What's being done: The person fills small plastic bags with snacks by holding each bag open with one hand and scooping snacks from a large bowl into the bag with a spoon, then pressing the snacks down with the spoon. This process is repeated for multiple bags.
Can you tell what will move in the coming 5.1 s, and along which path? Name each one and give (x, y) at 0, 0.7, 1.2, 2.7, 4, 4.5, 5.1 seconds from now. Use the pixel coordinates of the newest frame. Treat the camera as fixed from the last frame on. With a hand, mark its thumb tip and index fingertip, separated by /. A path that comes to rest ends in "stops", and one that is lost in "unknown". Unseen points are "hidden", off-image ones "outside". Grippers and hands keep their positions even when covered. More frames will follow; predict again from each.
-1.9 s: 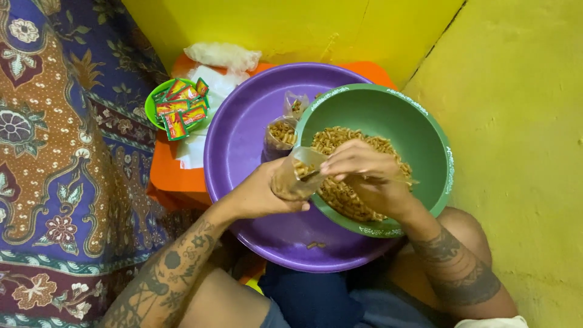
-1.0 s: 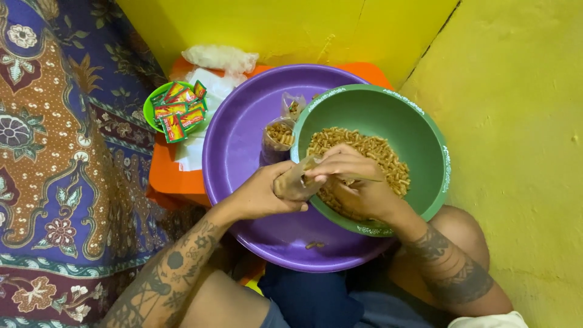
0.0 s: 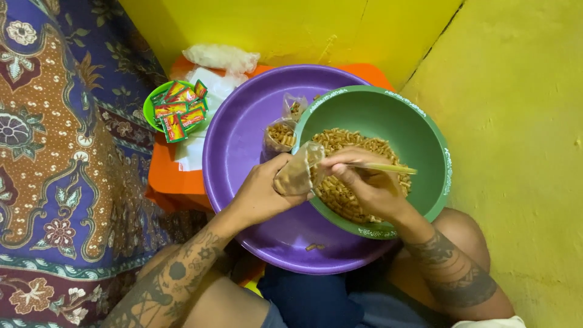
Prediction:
clear plastic snack bag: (297, 171) (300, 174) (298, 174) (344, 165) (340, 166) (346, 164) (340, 165)
metal spoon: (361, 165) (363, 171) (349, 178) (402, 145) (365, 164) (388, 144) (375, 155)
left hand: (306, 198)/(302, 172) (310, 201)/(308, 169) (310, 203)/(305, 169) (352, 187)/(343, 154) (335, 156)/(342, 142) (328, 165)/(335, 160) (336, 165)/(340, 150)
right hand: (330, 165)/(319, 163) (334, 170)/(324, 166) (325, 176)/(317, 171) (370, 144)/(376, 138) (345, 164)/(347, 154) (359, 156)/(371, 138) (354, 158)/(354, 150)

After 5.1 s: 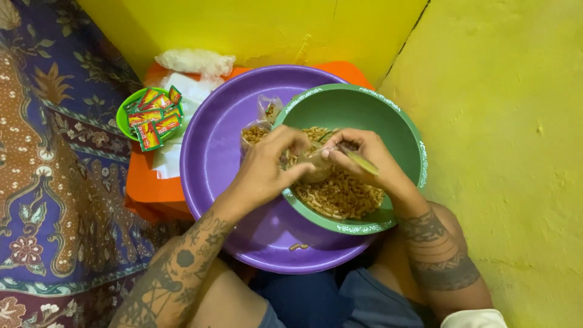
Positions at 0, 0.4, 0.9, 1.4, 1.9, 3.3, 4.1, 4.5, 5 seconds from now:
clear plastic snack bag: (312, 163) (315, 154) (317, 151) (313, 154) (320, 160) (321, 175) (270, 175) (277, 191) (256, 185)
metal spoon: (346, 151) (360, 137) (365, 126) (352, 138) (369, 131) (362, 147) (323, 151) (327, 161) (358, 133)
left hand: (307, 163)/(310, 149) (308, 176)/(303, 132) (312, 174)/(302, 132) (316, 154)/(315, 148) (319, 194)/(316, 135) (334, 200)/(327, 149) (275, 204)/(272, 168) (271, 221)/(277, 187) (260, 240)/(277, 190)
right hand: (327, 155)/(326, 148) (333, 143)/(336, 129) (348, 119)/(344, 114) (326, 143)/(328, 139) (338, 132)/(341, 123) (334, 156)/(341, 157) (296, 178)/(302, 173) (301, 180)/(307, 169) (353, 122)/(327, 119)

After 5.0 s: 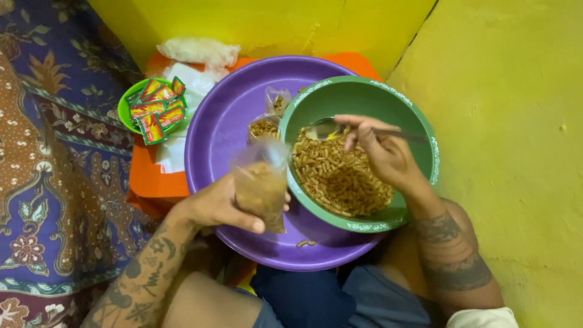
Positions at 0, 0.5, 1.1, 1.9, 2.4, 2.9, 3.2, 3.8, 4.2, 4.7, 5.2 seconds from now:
clear plastic snack bag: (261, 184) (275, 168) (282, 176) (279, 174) (286, 179) (261, 171) (265, 159) (271, 161) (282, 187) (281, 181) (278, 173)
metal spoon: (366, 131) (344, 133) (341, 138) (377, 116) (339, 145) (373, 124) (339, 141) (340, 140) (346, 133) (333, 165) (321, 176)
left hand: (266, 241)/(283, 190) (281, 209)/(283, 168) (291, 211)/(288, 184) (292, 206)/(283, 185) (290, 214)/(284, 189) (279, 216)/(290, 164) (283, 196)/(275, 155) (282, 195)/(276, 157) (286, 220)/(283, 189) (291, 214)/(291, 173) (290, 200)/(284, 161)
right hand: (361, 119)/(335, 117) (338, 134)/(339, 134) (333, 133)/(336, 141) (373, 112)/(366, 121) (322, 151)/(318, 148) (374, 118)/(358, 116) (335, 143)/(337, 143) (338, 134)/(333, 145) (343, 125)/(336, 135) (316, 171)/(308, 167) (304, 175)/(295, 172)

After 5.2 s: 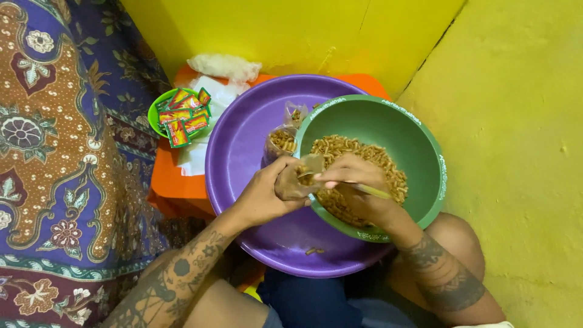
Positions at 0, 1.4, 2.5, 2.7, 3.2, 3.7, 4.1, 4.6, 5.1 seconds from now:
clear plastic snack bag: (297, 179) (302, 177) (300, 175) (301, 176) (302, 174) (285, 166) (265, 160) (291, 167) (297, 177)
metal spoon: (341, 182) (352, 181) (351, 180) (365, 171) (363, 167) (396, 138) (403, 141) (390, 137) (392, 133)
left hand: (308, 205)/(303, 167) (307, 201)/(305, 167) (307, 200)/(300, 149) (308, 199)/(304, 168) (308, 197)/(304, 161) (298, 194)/(289, 154) (288, 188)/(275, 153) (306, 199)/(298, 164) (308, 210)/(302, 177)
right hand: (325, 181)/(316, 177) (337, 179)/(324, 175) (336, 179)/(323, 175) (355, 171)/(342, 169) (348, 163)/(340, 159) (395, 130)/(374, 128) (401, 134)/(398, 147) (380, 134)/(380, 154) (392, 125)/(380, 137)

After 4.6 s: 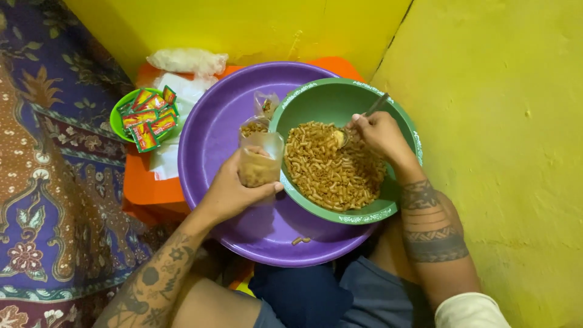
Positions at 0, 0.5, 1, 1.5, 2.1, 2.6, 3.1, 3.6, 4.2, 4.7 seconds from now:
clear plastic snack bag: (260, 161) (268, 170) (268, 179) (262, 184) (253, 184) (251, 181) (249, 186) (251, 179) stops
metal spoon: (360, 119) (361, 115) (317, 149) (274, 162) (270, 189) (269, 185) (266, 181) (272, 179) (276, 177) (282, 170)
left hand: (279, 191)/(267, 157) (282, 202)/(273, 170) (281, 214)/(276, 178) (271, 210)/(259, 183) (256, 211)/(255, 178) (255, 215)/(255, 170) (254, 214)/(258, 175) (253, 210)/(253, 171) (255, 208)/(253, 167) (254, 207)/(249, 171)
right hand: (350, 118)/(353, 137) (359, 107)/(349, 120) (305, 147)/(292, 147) (271, 167)/(265, 169) (265, 194)/(256, 193) (263, 190)/(255, 188) (267, 183)/(259, 185) (269, 184)/(261, 185) (277, 178)/(265, 176) (280, 174)/(269, 171)

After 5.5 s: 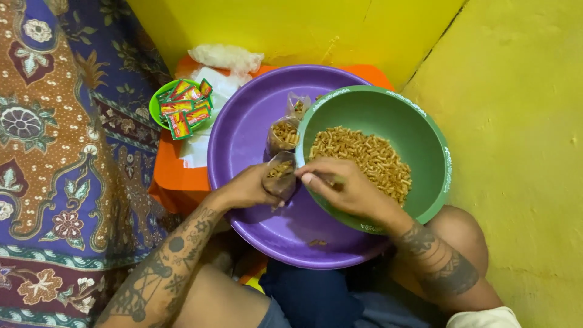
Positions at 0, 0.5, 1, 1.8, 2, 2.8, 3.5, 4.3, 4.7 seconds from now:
clear plastic snack bag: (280, 177) (271, 172) (288, 184) (293, 194) (291, 190) (275, 186) (281, 185) stops
metal spoon: (308, 174) (401, 127) (388, 129) (340, 156) (344, 155) (311, 184) (313, 182) (319, 180) (309, 187)
left hand: (284, 210)/(287, 174) (270, 196)/(284, 154) (298, 213)/(303, 172) (299, 225)/(306, 193) (292, 223)/(299, 190) (279, 207)/(289, 177) (279, 213)/(290, 172) (268, 207)/(287, 179) (275, 218)/(289, 179)
right hand: (307, 178)/(297, 175) (407, 122)/(400, 130) (396, 117)/(385, 128) (341, 148)/(327, 156) (349, 156)/(334, 155) (309, 188)/(297, 186) (310, 185)/(300, 185) (315, 182)/(303, 182) (304, 188)/(296, 191)

